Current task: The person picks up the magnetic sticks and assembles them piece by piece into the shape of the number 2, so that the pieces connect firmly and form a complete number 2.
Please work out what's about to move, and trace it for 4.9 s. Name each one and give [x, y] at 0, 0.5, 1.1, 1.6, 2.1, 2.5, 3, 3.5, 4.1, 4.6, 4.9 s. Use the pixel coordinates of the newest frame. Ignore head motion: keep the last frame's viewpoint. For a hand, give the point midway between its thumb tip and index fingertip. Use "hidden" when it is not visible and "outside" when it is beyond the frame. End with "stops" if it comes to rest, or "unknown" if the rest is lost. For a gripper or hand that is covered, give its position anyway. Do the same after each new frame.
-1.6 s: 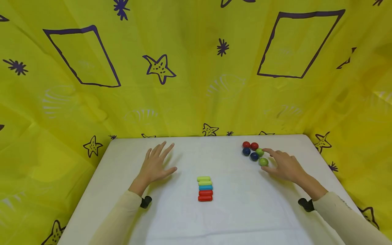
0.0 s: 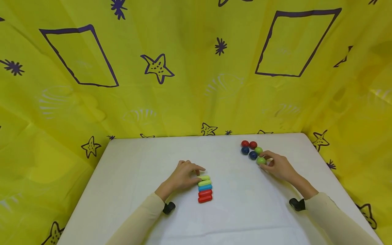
green magnetic ball: [261, 161] [263, 161] [260, 163] [255, 165] [251, 167] [248, 168] [247, 168] [247, 170] [248, 170] [252, 171] [252, 171]
light green magnetic stick: [204, 178] [204, 177] [204, 176] [208, 173] [217, 170] [226, 168] [235, 168] [238, 170] [238, 170] [241, 171] [242, 171]
left hand: [205, 176] [205, 179] [206, 177] [210, 174] [219, 171] [229, 170] [238, 169] [240, 170] [241, 170] [246, 155] [250, 153]
right hand: [263, 162] [265, 162] [263, 164] [258, 166] [254, 168] [252, 168] [251, 170] [251, 171] [251, 171] [255, 172] [255, 172]

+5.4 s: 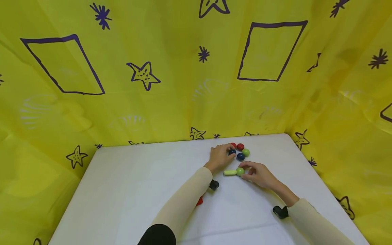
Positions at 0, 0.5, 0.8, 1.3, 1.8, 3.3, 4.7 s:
green magnetic ball: [240, 171] [240, 171] [239, 171] [240, 171] [239, 170] [235, 169] [220, 157]
light green magnetic stick: [230, 173] [230, 172] [230, 172] [229, 171] [229, 170] [224, 170] [211, 158]
dark blue magnetic ball: [232, 152] [231, 154] [227, 155] [220, 160] [214, 168] [214, 171] [202, 158]
left hand: [239, 153] [237, 155] [232, 155] [226, 161] [219, 169] [219, 172] [206, 159]
right hand: [243, 173] [243, 173] [242, 173] [242, 172] [242, 171] [238, 170] [224, 156]

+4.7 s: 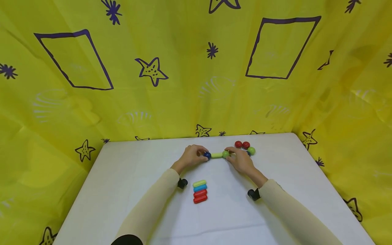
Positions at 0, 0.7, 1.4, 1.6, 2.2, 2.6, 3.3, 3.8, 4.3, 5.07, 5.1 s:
light green magnetic stick: [200, 183] [200, 183] [200, 183] [200, 183] [200, 183] [203, 180] [216, 174] [226, 173] [235, 168] [230, 163] [230, 163]
right hand: [229, 154] [227, 158] [206, 177] [201, 181] [201, 184] [204, 182] [218, 176] [227, 173] [237, 167] [233, 161] [232, 161]

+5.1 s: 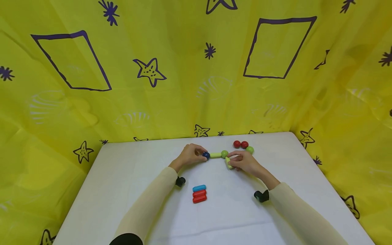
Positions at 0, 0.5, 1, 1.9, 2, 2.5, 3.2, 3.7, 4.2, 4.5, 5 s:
green magnetic ball: [250, 150] [250, 150] [250, 150] [250, 150] [250, 150] [250, 150] [250, 150] [250, 150] [251, 150] [255, 153] [257, 158]
right hand: [231, 161] [230, 161] [230, 162] [237, 157] [240, 155] [251, 151] [254, 150] [254, 150] [255, 151] [258, 153] [261, 159]

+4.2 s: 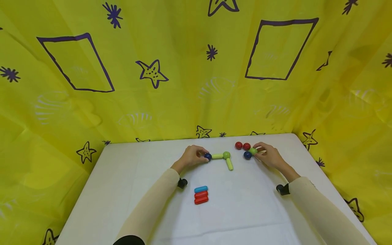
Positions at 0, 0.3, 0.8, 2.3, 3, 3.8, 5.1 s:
green magnetic ball: [253, 151] [257, 154] [259, 160] [235, 173] stops
left hand: [212, 157] [212, 157] [212, 157] [212, 157] [213, 155] [233, 164] [234, 165]
right hand: [257, 152] [260, 154] [262, 160] [240, 173] stops

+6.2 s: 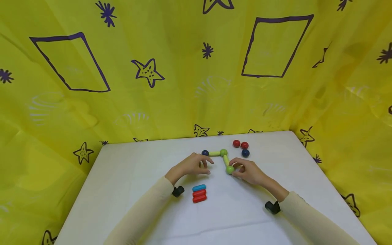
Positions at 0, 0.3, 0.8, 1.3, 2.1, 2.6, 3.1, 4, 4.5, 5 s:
light blue magnetic stick: [199, 188] [199, 188] [199, 188] [199, 186] [201, 178] [206, 170] [215, 169] [221, 170] [225, 172] [225, 173]
left hand: [215, 169] [209, 180] [204, 187] [203, 188] [206, 180] [211, 171] [220, 170] [225, 170] [230, 172] [231, 168]

